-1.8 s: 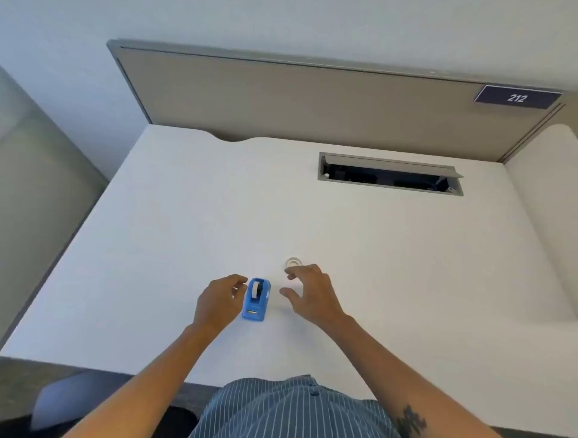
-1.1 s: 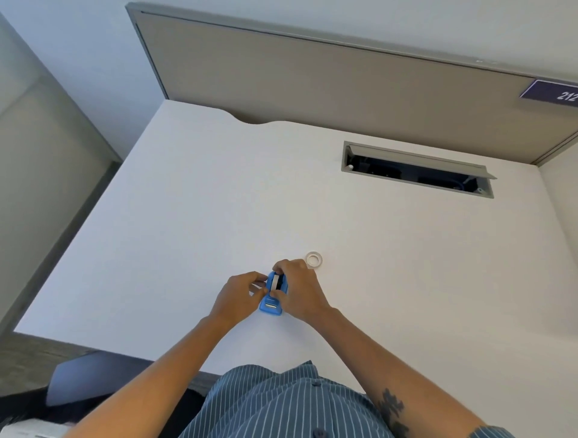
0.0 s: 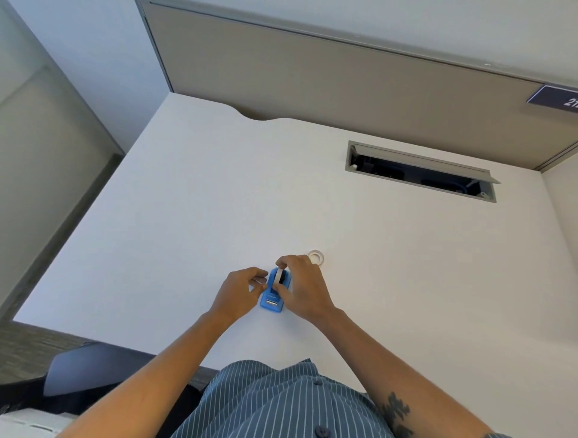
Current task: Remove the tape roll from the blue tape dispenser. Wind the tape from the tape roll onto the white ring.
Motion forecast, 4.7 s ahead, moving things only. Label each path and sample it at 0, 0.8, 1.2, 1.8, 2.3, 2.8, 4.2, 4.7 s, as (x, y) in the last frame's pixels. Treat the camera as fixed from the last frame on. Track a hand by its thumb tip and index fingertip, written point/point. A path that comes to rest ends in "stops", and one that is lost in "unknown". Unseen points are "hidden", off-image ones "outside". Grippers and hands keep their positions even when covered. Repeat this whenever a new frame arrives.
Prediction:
white tape ring: (278, 276) (306, 267) (327, 272) (342, 274) (337, 274) (338, 272) (302, 234) (302, 235)
black dispenser spindle: (283, 277) (305, 268) (326, 273) (341, 275) (330, 271) (321, 268) (287, 262) (285, 265)
left hand: (263, 283)/(264, 274) (301, 268)/(303, 263) (323, 273)/(322, 268) (334, 273)/(341, 267) (330, 277)/(333, 260) (319, 272)/(320, 265) (286, 267)/(286, 256) (286, 271)/(284, 260)
right hand: (277, 285)/(280, 265) (307, 269)/(312, 260) (329, 275)/(330, 268) (344, 274)/(345, 270) (340, 274)/(336, 261) (343, 267)/(339, 256) (319, 233)/(312, 233) (330, 268)/(306, 248)

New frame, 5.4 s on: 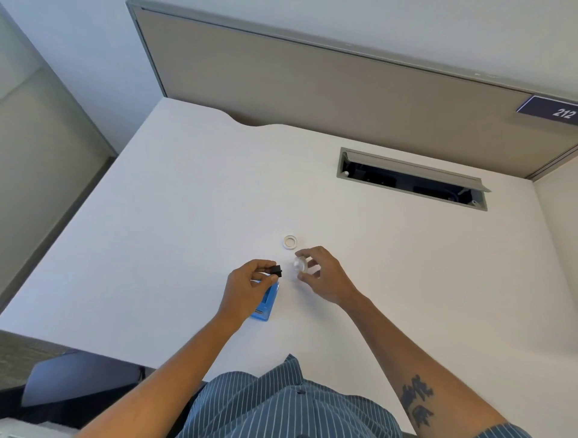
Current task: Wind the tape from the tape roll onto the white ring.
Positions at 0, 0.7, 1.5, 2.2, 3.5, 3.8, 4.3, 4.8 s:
clear tape roll: (301, 264) (315, 275) (324, 285) (323, 281) (325, 278) (324, 278) (321, 280) (302, 281)
black dispenser spindle: (275, 270) (300, 274) (317, 283) (316, 280) (318, 277) (319, 277) (316, 279) (303, 282)
left hand: (273, 275)/(273, 265) (296, 280)/(297, 267) (317, 291)/(317, 275) (317, 286)/(318, 271) (317, 283)/(317, 268) (316, 283)/(318, 270) (312, 283)/(315, 270) (293, 287)/(298, 273)
right hand: (301, 275)/(298, 257) (315, 277)/(315, 262) (325, 289)/(324, 273) (324, 285)/(322, 270) (326, 281)/(326, 270) (326, 282)/(326, 270) (322, 284)/(325, 273) (298, 292)/(306, 269)

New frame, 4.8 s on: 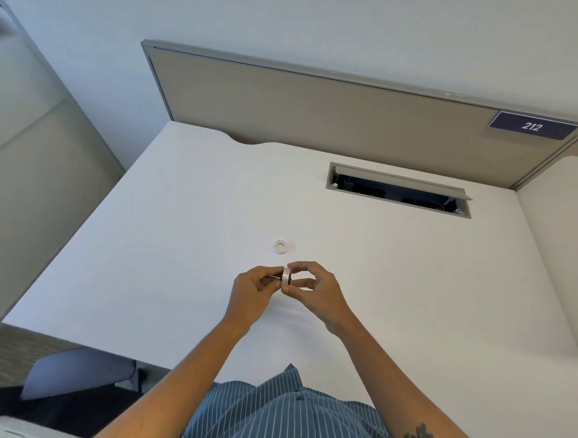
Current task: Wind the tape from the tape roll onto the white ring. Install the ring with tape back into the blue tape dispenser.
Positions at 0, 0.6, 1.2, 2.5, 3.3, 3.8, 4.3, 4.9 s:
clear tape roll: (286, 276) (262, 281) (257, 284) (256, 285) (255, 288) (255, 287) (255, 288) hidden
black dispenser spindle: (287, 277) (258, 281) (253, 284) (253, 285) (251, 287) (252, 286) hidden hidden
left hand: (279, 282)/(283, 269) (236, 276)/(244, 267) (239, 293)/(242, 282) (246, 295)/(246, 279) (254, 294)/(252, 279) (256, 295)/(253, 277) (256, 297)/(257, 275) (256, 295)/(260, 280)
right hand: (281, 285)/(289, 265) (259, 290)/(262, 270) (256, 292)/(257, 273) (254, 296)/(257, 278) (257, 289)/(256, 280) (262, 287)/(257, 285) (264, 288)/(260, 290) (263, 289)/(257, 290)

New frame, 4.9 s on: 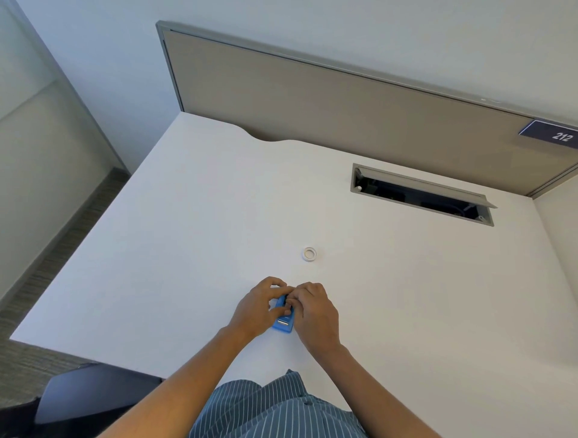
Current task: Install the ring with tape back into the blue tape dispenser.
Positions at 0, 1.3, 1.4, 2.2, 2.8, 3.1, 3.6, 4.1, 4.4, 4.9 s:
left hand: (290, 308)/(294, 291) (283, 327)/(287, 286) stops
right hand: (300, 302)/(294, 304) (298, 321)/(292, 318) (298, 321)/(294, 318) (303, 308)/(300, 321) (289, 314)/(297, 321) (291, 317)/(297, 321) (289, 323)/(297, 328) (286, 332)/(292, 335) stops

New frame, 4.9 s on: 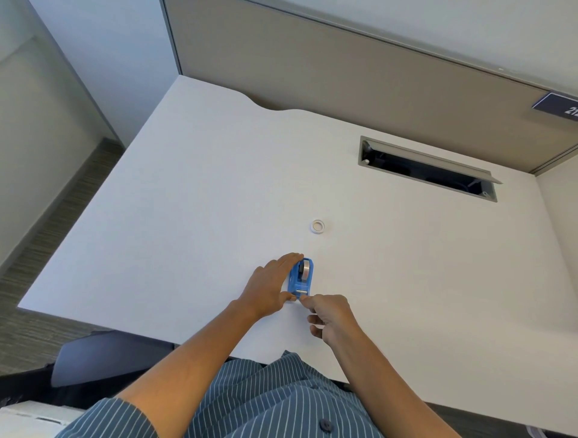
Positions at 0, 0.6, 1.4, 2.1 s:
right hand: (297, 298)/(303, 300) (296, 297)/(302, 304) (300, 298)/(301, 312) (300, 298)/(306, 313)

